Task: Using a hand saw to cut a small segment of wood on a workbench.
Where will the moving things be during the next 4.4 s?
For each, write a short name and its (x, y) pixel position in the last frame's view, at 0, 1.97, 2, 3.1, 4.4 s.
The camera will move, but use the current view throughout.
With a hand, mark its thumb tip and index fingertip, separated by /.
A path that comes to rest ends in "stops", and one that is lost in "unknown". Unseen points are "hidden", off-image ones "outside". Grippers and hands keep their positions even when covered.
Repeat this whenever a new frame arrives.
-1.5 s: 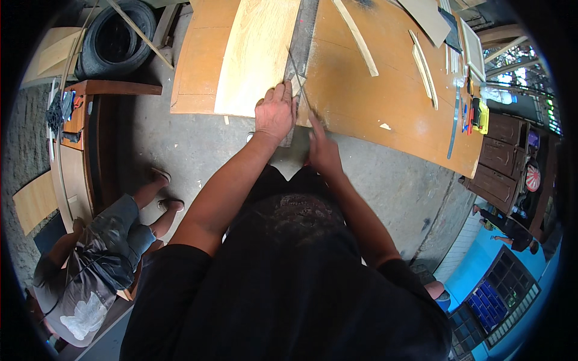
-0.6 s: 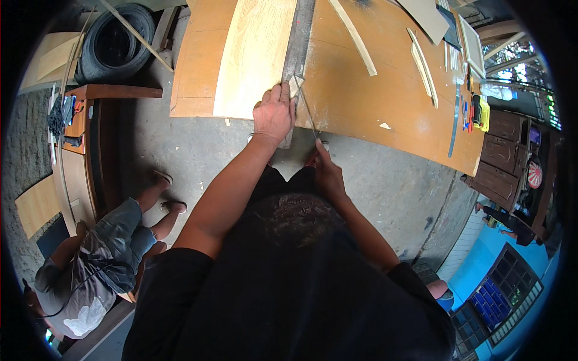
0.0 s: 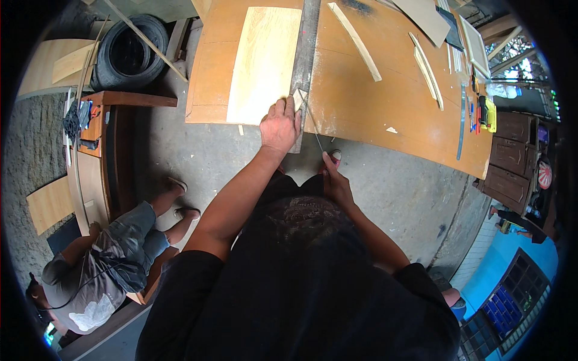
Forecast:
hand saw: (315, 128) (317, 122) (317, 126) (317, 129) (308, 108)
right hand: (324, 173)/(324, 152) (324, 171)/(325, 149) (326, 172)/(326, 150) (325, 174)/(325, 153) (316, 151)/(317, 130)

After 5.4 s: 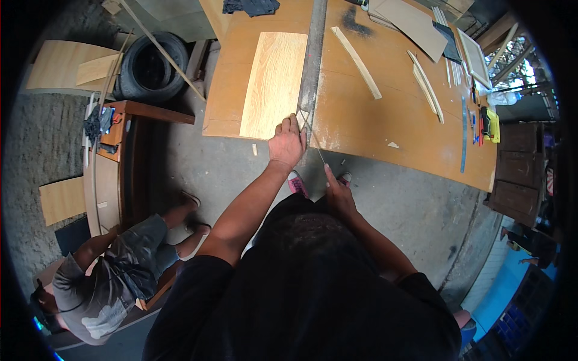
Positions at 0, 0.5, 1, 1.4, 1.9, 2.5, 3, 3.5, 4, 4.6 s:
hand saw: (318, 144) (317, 140) (317, 140) (318, 145) (318, 155) (318, 152) (317, 149) (316, 148) (321, 157) (321, 137)
short light wooden strip: (302, 119) (307, 120) (306, 120) (307, 120) (307, 121) (306, 121) (307, 121) (306, 121) (306, 121) (313, 115)
left hand: (305, 132)/(293, 115) (308, 132)/(298, 116) (308, 133)/(298, 115) (306, 133)/(297, 115) (306, 133)/(296, 116) (306, 134)/(297, 115) (305, 134)/(296, 116) (306, 133)/(296, 116) (305, 134)/(297, 114) (309, 128)/(305, 108)
right hand: (327, 186)/(326, 166) (324, 176)/(324, 157) (323, 179)/(325, 160) (322, 185)/(325, 166) (321, 190)/(324, 171) (321, 187)/(324, 169) (320, 181)/(322, 163) (321, 183)/(322, 166) (326, 198)/(329, 179) (320, 175)/(324, 157)

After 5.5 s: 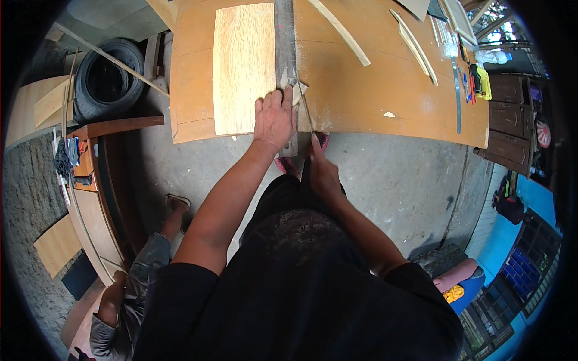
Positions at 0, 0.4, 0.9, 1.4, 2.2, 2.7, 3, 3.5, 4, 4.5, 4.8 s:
hand saw: (307, 113) (310, 121) (304, 108) (302, 105) (306, 97) (305, 120) (308, 113) (303, 98) (303, 94) (304, 92) (305, 113)
right hand: (311, 157)/(313, 134) (313, 162)/(317, 139) (308, 151)/(310, 128) (306, 149)/(309, 127) (305, 140)/(310, 117) (308, 167)/(312, 144) (312, 161)/(314, 138) (308, 145)/(310, 123) (306, 142)/(310, 118) (306, 140)/(310, 116) (309, 161)/(314, 137)

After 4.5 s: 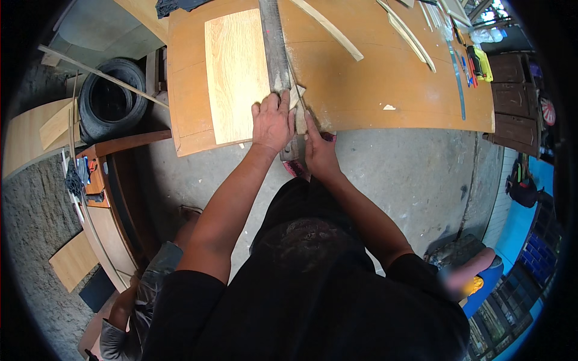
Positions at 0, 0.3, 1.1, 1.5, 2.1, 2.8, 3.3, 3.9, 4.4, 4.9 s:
hand saw: (300, 94) (304, 115) (307, 128) (299, 102) (306, 130) (300, 108) (305, 115) (303, 122) (300, 97) (298, 96)
right hand: (307, 142)/(309, 117) (312, 163)/(315, 138) (312, 172)/(314, 148) (306, 150)/(308, 126) (311, 174)/(314, 151) (306, 160)/(309, 135) (309, 164)/(313, 139) (309, 173)/(309, 150) (305, 145)/(308, 123) (305, 148)/(306, 125)

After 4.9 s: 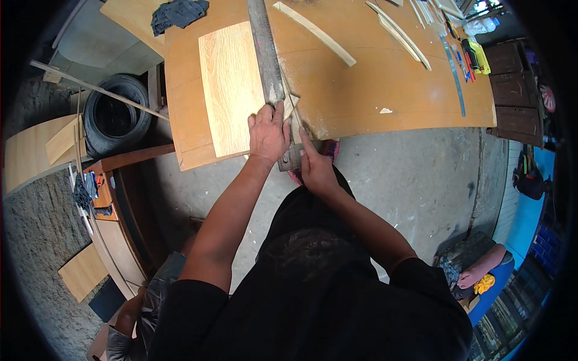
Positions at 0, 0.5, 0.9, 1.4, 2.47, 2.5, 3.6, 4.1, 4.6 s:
hand saw: (294, 106) (294, 96) (296, 104) (296, 103) (296, 107) (297, 110) (308, 142) (303, 122) (301, 135)
right hand: (304, 157)/(304, 134) (302, 144)/(303, 119) (305, 155)/(308, 131) (305, 153)/(307, 129) (304, 162)/(304, 141) (304, 164)/(304, 144) (309, 180)/(314, 158) (309, 165)/(312, 143) (307, 181)/(308, 158)

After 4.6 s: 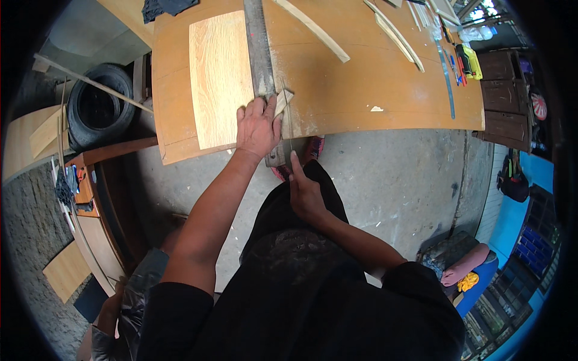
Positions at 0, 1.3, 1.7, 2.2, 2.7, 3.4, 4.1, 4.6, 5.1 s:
hand saw: (290, 130) (293, 131) (292, 137) (332, 99) (341, 83) (361, 159) stops
short light wooden strip: (282, 102) (283, 105) (280, 105) (277, 104) (239, 121) (266, 105) (185, 97) (214, 115) (219, 158)
left hand: (279, 119)/(274, 97) (278, 121)/(274, 99) (278, 119)/(273, 99) (276, 118)/(270, 95) (237, 94)/(223, 88) (217, 104)/(200, 96) (164, 155)/(151, 141) (188, 165)/(184, 153) (198, 199)/(198, 191)
right hand: (295, 178)/(296, 154) (296, 173)/(301, 151) (296, 179)/(300, 159) (331, 144)/(339, 124) (353, 105)/(354, 87) (332, 107)/(323, 114) (268, 37)/(249, 33) (276, 61)/(262, 59) (302, 126)/(296, 109)

